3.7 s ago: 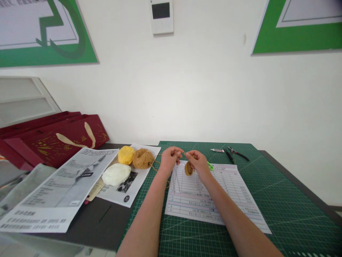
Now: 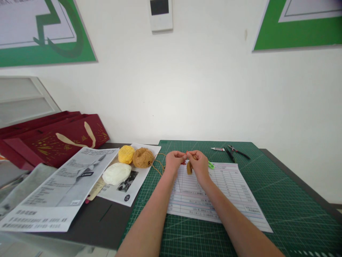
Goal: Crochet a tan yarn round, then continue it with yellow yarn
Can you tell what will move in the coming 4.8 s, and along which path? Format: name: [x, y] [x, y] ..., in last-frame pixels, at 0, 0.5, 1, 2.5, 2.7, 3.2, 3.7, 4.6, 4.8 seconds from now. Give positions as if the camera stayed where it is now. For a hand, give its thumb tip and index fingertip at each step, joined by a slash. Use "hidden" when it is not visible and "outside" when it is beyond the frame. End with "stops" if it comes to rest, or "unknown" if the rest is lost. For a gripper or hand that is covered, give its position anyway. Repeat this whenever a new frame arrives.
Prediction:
left hand: [189, 156]/[186, 157] [190, 156]/[186, 157] [188, 157]/[185, 158] [181, 159]/[185, 157] stops

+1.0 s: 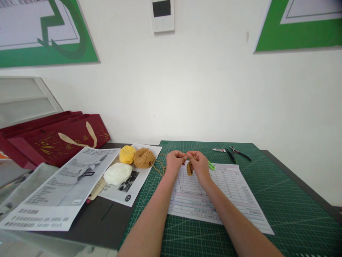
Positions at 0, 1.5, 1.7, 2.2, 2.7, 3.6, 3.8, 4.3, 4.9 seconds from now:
left hand: [189, 157]/[186, 158] [182, 159]/[186, 158] [183, 159]/[186, 157] [184, 159]/[186, 159] [184, 159]/[185, 159] [183, 158]/[185, 158] [183, 158]/[183, 156] [182, 165]/[185, 161] [182, 159]/[184, 155]

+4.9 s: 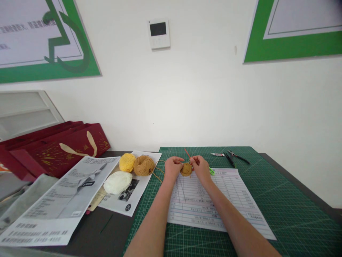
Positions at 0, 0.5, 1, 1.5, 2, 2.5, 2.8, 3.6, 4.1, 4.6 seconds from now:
tan crocheted round: [186, 169] [185, 166] [186, 165] [185, 165] [190, 163] [189, 161] [190, 161] [185, 161] stops
left hand: [182, 165]/[183, 161] [184, 162]/[183, 159] [185, 161]/[184, 158] [185, 160]/[183, 158] [191, 169]/[189, 159] [188, 170]/[188, 159] [190, 167]/[187, 158] [187, 169]/[182, 158] stops

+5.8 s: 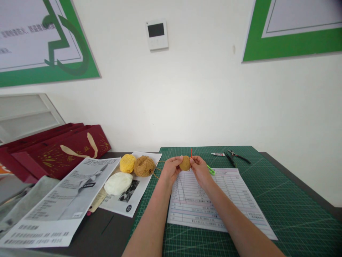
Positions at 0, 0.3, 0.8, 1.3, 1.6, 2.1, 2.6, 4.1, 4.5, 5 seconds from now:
tan crocheted round: [185, 163] [186, 164] [185, 163] [184, 164] [185, 165] [185, 165] [184, 164] [180, 155] stops
red crochet hook: [192, 154] [192, 155] [192, 154] [189, 155] [189, 155] [189, 156] [188, 156] [186, 154] [186, 154] [186, 157]
left hand: [185, 156]/[183, 159] [186, 157]/[185, 161] [184, 155]/[183, 160] [186, 161]/[185, 158] [184, 162]/[185, 158] [186, 162]/[185, 157] [186, 163]/[185, 157] [181, 157]/[179, 150] [179, 157]/[177, 150] [179, 156]/[176, 151]
right hand: [190, 158]/[191, 160] [191, 158]/[192, 159] [190, 158]/[191, 160] [188, 160]/[191, 161] [188, 159]/[192, 161] [189, 159]/[191, 160] [189, 159]/[190, 160] [188, 156]/[190, 160] [188, 157]/[187, 157] [187, 159]/[184, 159]

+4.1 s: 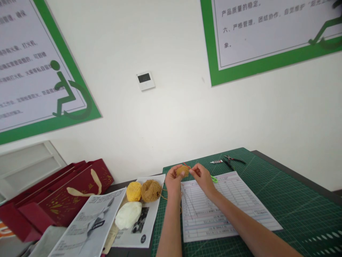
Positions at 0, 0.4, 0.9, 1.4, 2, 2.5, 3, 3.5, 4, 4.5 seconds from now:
left hand: [185, 172]/[181, 166] [183, 172]/[179, 167] [182, 172]/[179, 167] [182, 171]/[177, 168] [182, 172]/[178, 168] [182, 171]/[180, 167] [179, 170]/[179, 171] [180, 171]/[180, 172] [181, 172]/[181, 173] [184, 175]/[183, 169]
right hand: [191, 170]/[193, 173] [191, 171]/[189, 171] [190, 173]/[188, 174] [190, 174]/[183, 171] [191, 174]/[184, 172] [191, 172]/[186, 172] [192, 172]/[189, 169] [194, 170]/[192, 167] [192, 173]/[190, 173] [192, 173]/[189, 173]

